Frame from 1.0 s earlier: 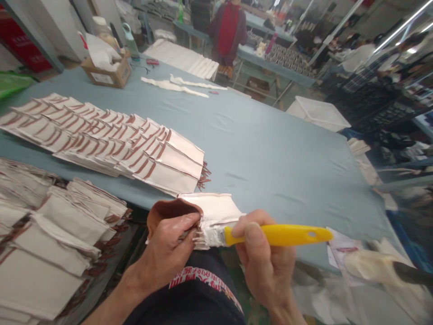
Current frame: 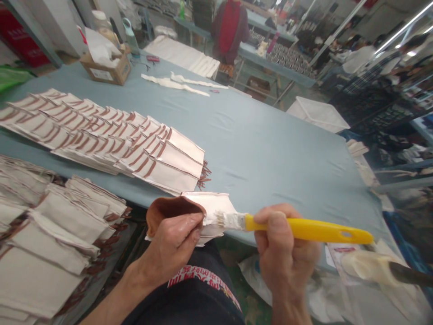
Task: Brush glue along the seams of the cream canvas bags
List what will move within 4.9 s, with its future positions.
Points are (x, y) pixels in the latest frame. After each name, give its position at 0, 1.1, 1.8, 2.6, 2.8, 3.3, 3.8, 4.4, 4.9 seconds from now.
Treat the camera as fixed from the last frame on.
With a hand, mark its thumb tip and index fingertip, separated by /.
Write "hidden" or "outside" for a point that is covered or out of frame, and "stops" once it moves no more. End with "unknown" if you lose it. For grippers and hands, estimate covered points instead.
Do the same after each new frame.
yellow-handled glue brush: (288, 227) (259, 210) (272, 215) (280, 188) (280, 186) (272, 213) (264, 208) (264, 205) (265, 213)
cream canvas bag with brown lining: (195, 216) (196, 217) (213, 229) (225, 227) (225, 227) (208, 225) (216, 229) (220, 228) (224, 236)
left hand: (196, 224)/(208, 222) (197, 224)/(206, 220) (207, 225)/(213, 223) (209, 241)/(220, 237) (214, 239)/(220, 251) (207, 228)/(211, 243) (212, 231)/(213, 247) (213, 235)/(213, 251) (215, 237)/(219, 252)
right hand: (263, 212)/(247, 224) (254, 196)/(245, 213) (264, 206)/(252, 201) (278, 179)/(260, 182) (283, 177)/(264, 180) (280, 199)/(259, 213) (269, 194)/(250, 211) (267, 189)/(252, 212) (266, 193)/(251, 218)

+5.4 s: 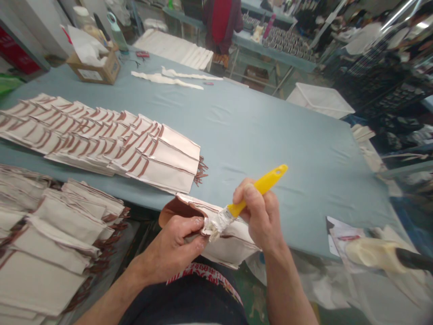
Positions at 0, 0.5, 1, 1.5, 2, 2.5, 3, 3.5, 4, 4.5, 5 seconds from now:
yellow-handled glue brush: (245, 200) (233, 196) (245, 196) (243, 200) (216, 214) (243, 212) (244, 232) (249, 223) (269, 230) (281, 210) (260, 214)
cream canvas bag with brown lining: (211, 228) (205, 223) (205, 224) (207, 230) (198, 231) (205, 247) (194, 243) (199, 238) (196, 227) (206, 227) (204, 238)
left hand: (206, 233)/(212, 247) (206, 228)/(206, 242) (205, 226)/(209, 238) (210, 230)/(211, 241) (215, 240)/(216, 239) (206, 244)/(216, 241) (187, 248)/(199, 250) (192, 245)/(204, 249) (196, 234)/(200, 247) (200, 221)/(206, 221) (200, 234)/(210, 214)
right hand: (246, 182)/(235, 207) (231, 177)/(222, 203) (254, 180)/(240, 197) (248, 184)/(234, 203) (217, 200)/(212, 215) (255, 198)/(242, 209) (255, 216)/(231, 233) (264, 204)/(243, 223) (268, 218)/(243, 231) (287, 195)/(261, 209) (244, 202)/(230, 203)

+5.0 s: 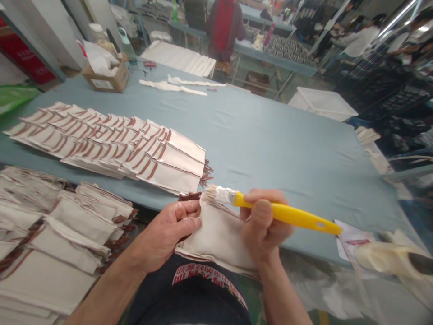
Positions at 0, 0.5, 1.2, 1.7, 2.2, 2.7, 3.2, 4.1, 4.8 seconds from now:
yellow-handled glue brush: (271, 209) (276, 226) (245, 206) (232, 191) (252, 188) (240, 232) (229, 230) (235, 242) (240, 211)
cream canvas bag with brown lining: (216, 234) (210, 235) (193, 223) (187, 221) (199, 217) (177, 226) (181, 219) (186, 215) (192, 209)
left hand: (214, 229)/(221, 212) (208, 227)/(217, 215) (187, 217)/(198, 207) (175, 205)/(194, 209) (177, 232)/(172, 249) (175, 234)/(175, 249) (178, 231)/(180, 246) (183, 225)/(185, 240) (191, 217)/(193, 230)
right hand: (255, 199)/(242, 201) (250, 215)/(239, 214) (231, 196)/(222, 197) (223, 184)/(219, 188) (246, 177)/(237, 184) (239, 219)/(219, 231) (221, 216)/(208, 228) (212, 226)/(202, 233) (228, 199)/(219, 209)

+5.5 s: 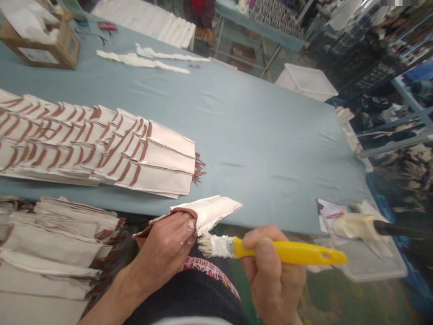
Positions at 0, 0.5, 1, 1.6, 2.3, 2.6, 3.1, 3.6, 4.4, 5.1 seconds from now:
yellow-handled glue brush: (271, 251) (250, 212) (296, 228) (247, 237) (279, 224) (270, 224) (250, 217) (242, 222) (262, 223) (252, 212)
cream canvas bag with brown lining: (194, 219) (192, 224) (196, 231) (188, 233) (189, 230) (192, 230) (190, 231) (191, 231) (195, 227) (195, 226)
left hand: (191, 227)/(195, 244) (193, 235)/(199, 251) (194, 240)/(204, 254) (193, 246)/(204, 253) (191, 238)/(196, 251) (195, 239)/(200, 253) (196, 240)/(204, 248) (196, 239)/(203, 250) (199, 233)/(207, 239) (196, 228)/(200, 240)
right hand: (263, 233)/(244, 250) (244, 196)/(239, 214) (290, 212)/(271, 225) (234, 227)/(215, 243) (272, 211)/(260, 224) (264, 214)/(251, 226) (245, 204)/(229, 219) (241, 210)/(222, 223) (251, 213)/(238, 224) (254, 196)/(236, 213)

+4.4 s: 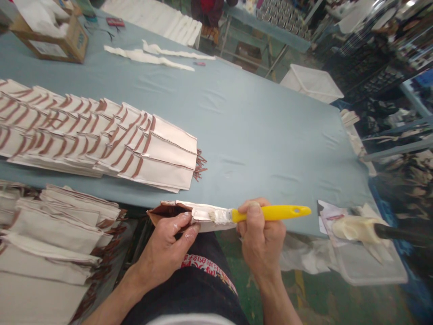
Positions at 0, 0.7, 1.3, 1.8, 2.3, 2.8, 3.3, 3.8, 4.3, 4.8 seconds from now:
yellow-handled glue brush: (259, 214) (249, 200) (259, 222) (267, 227) (288, 255) (264, 251) (248, 260) (238, 262) (248, 228) (258, 239)
cream canvas bag with brown lining: (194, 217) (194, 216) (204, 223) (203, 228) (212, 240) (200, 236) (194, 231) (199, 234) (195, 232) (194, 229)
left hand: (197, 223)/(205, 229) (195, 218)/(198, 230) (205, 229)/(211, 239) (210, 238)/(221, 233) (216, 246)/(225, 239) (204, 240)/(213, 228) (200, 239)/(211, 217) (203, 243)/(209, 232) (205, 238)/(209, 229) (200, 236)/(207, 222)
right hand: (249, 204)/(236, 215) (252, 184)/(234, 202) (237, 218)/(229, 218) (253, 225)/(240, 225) (258, 245)/(244, 240) (242, 241)/(231, 237) (229, 244)/(218, 243) (220, 252)/(207, 249) (241, 221)/(228, 222) (240, 228)/(234, 226)

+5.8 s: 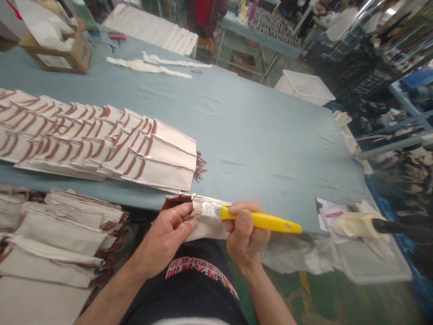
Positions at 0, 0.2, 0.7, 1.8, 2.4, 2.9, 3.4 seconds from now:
yellow-handled glue brush: (246, 218) (243, 216) (242, 208) (245, 228) (254, 231) (287, 213) (320, 215)
cream canvas bag with brown lining: (202, 219) (199, 223) (193, 218) (193, 220) (209, 213) (234, 201) (260, 198)
left hand: (209, 226)/(213, 215) (203, 228)/(202, 224) (201, 223)/(200, 225) (191, 225)/(199, 206) (206, 218)/(211, 202) (230, 202)/(228, 190) (255, 197)/(244, 187)
right hand: (244, 210)/(229, 214) (239, 212)/(226, 212) (238, 203)/(224, 204) (232, 224)/(226, 221) (250, 225)/(238, 223) (277, 208)/(265, 210) (305, 207)/(289, 207)

